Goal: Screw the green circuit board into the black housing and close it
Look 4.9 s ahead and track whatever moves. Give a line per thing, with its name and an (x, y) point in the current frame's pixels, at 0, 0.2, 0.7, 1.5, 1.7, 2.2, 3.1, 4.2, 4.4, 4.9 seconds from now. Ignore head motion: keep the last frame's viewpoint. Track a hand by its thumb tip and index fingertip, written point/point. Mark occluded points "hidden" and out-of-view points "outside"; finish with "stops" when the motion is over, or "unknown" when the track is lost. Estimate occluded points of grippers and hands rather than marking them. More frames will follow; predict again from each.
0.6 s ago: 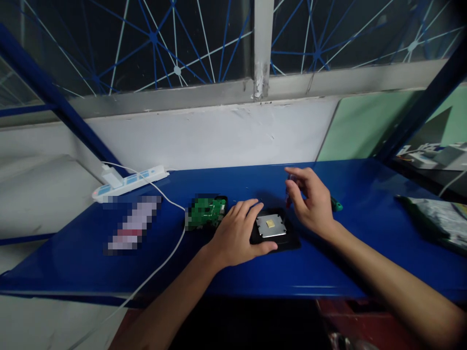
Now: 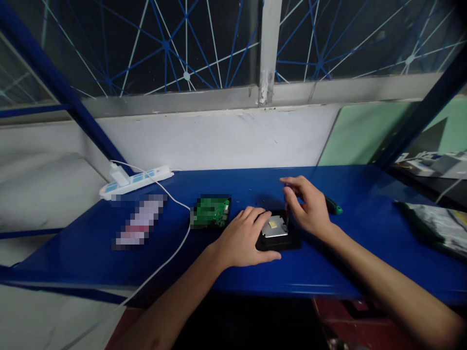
left hand: (281, 261)/(275, 215) (280, 260)/(275, 216) (274, 255)/(270, 220) (268, 252)/(261, 234) (268, 252)/(261, 238) (268, 251)/(261, 237) (266, 251)/(261, 235) (264, 250)/(263, 229) stops
right hand: (286, 190)/(280, 181) (287, 190)/(280, 181) (292, 193)/(287, 183) (289, 201)/(288, 195) (290, 199)/(288, 191) (292, 200)/(291, 196) (289, 197)/(293, 196) (298, 194)/(287, 190) (287, 199)/(283, 190) (286, 198)/(286, 181)

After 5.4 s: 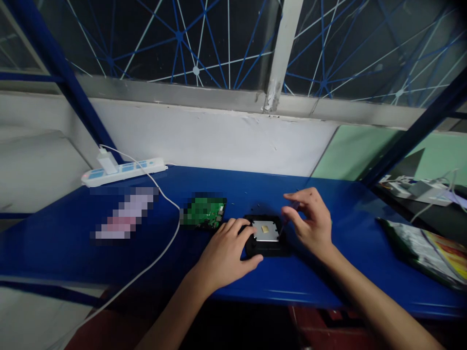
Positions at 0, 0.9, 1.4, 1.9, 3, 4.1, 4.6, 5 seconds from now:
small screwdriver with red and clear handle: (289, 215) (289, 214) (289, 216) (289, 215) (288, 213) (288, 214) (289, 208) (274, 206)
left hand: (257, 257)/(257, 235) (258, 257)/(258, 235) (258, 257)/(258, 235) (258, 257)/(257, 235) (259, 258)/(257, 235) (260, 258)/(257, 235) (261, 258)/(258, 234) (269, 247)/(259, 220)
right hand: (285, 207)/(284, 198) (283, 207)/(285, 197) (288, 207)/(285, 198) (298, 204)/(289, 202) (291, 207)/(290, 194) (289, 207)/(286, 196) (303, 198)/(304, 191) (290, 201)/(295, 197)

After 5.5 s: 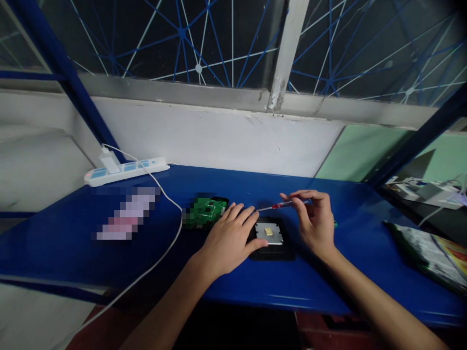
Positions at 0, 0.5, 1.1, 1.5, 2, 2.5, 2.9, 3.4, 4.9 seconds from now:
small screwdriver with red and clear handle: (278, 206) (279, 206) (290, 209) (282, 208) (263, 212) (265, 214) (263, 213) (263, 214) (265, 216)
left hand: (269, 242)/(260, 214) (265, 238)/(259, 212) (259, 261)/(252, 231) (266, 274)/(261, 243) (267, 273)/(263, 243) (266, 273)/(262, 243) (266, 273)/(259, 246) (266, 272)/(258, 248) (264, 272)/(262, 244)
right hand: (295, 202)/(301, 198) (296, 201)/(302, 198) (306, 197)/(302, 190) (287, 198)/(293, 178) (263, 206)/(266, 189) (266, 206)/(269, 189) (268, 210)/(267, 194) (265, 207)/(264, 194) (273, 205)/(272, 194)

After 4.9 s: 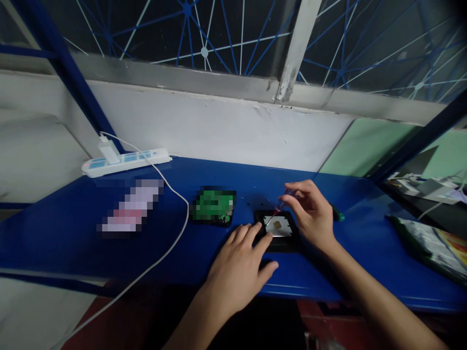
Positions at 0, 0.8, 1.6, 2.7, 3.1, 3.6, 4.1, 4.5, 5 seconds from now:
right hand: (286, 197)/(285, 186) (290, 199)/(284, 186) (284, 200)/(286, 184) (284, 200)/(284, 189) (283, 204)/(286, 185) (285, 203)/(285, 185) (281, 206)/(286, 193) (291, 203)/(286, 187) (288, 203)/(288, 187)

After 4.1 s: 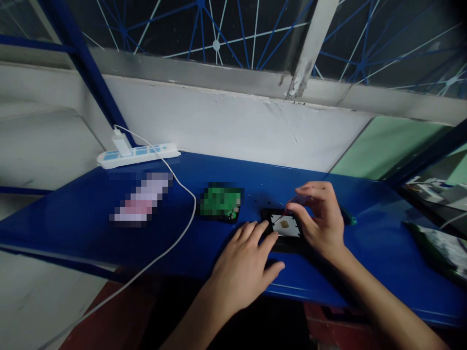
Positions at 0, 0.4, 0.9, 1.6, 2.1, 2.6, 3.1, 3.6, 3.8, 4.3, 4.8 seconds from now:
small screwdriver with red and clear handle: (287, 209) (288, 207) (289, 207) (289, 206) (289, 206) (291, 206) (290, 206) (289, 206) (289, 206) (290, 206) (294, 201)
right hand: (289, 205)/(296, 192) (301, 202)/(297, 185) (297, 202)/(299, 186) (300, 202)/(298, 183) (297, 201)/(297, 184) (306, 198)/(304, 181) (304, 199)/(302, 182) (297, 202)/(296, 188) (303, 200)/(300, 183) (298, 199)/(298, 180) (306, 196)/(310, 181)

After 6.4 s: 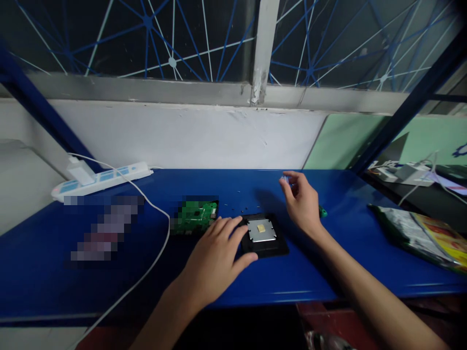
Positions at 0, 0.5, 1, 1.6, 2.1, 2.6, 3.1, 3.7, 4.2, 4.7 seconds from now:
small screwdriver with red and clear handle: (285, 181) (279, 198) hidden hidden hidden hidden hidden hidden hidden hidden
silver metal plate with yellow pad: (261, 230) (261, 230) (261, 230) (260, 230) (260, 229) (263, 221) (261, 218) (257, 213) (257, 214) (256, 218)
left hand: (253, 254)/(247, 229) (255, 259)/(253, 237) (253, 258)/(253, 237) (252, 258)/(252, 238) (254, 259)/(252, 237) (256, 242)/(254, 216) (253, 228)/(259, 208) (248, 222)/(253, 203) (248, 223)/(253, 203) (259, 228)/(258, 207)
right hand: (282, 182)/(284, 175) (277, 198)/(278, 195) (261, 223)/(261, 210) (261, 247)/(259, 223) (261, 246)/(258, 224) (263, 235)/(261, 210) (263, 232)/(262, 207) (267, 226)/(264, 201) (266, 230)/(265, 203) (260, 240)/(258, 201)

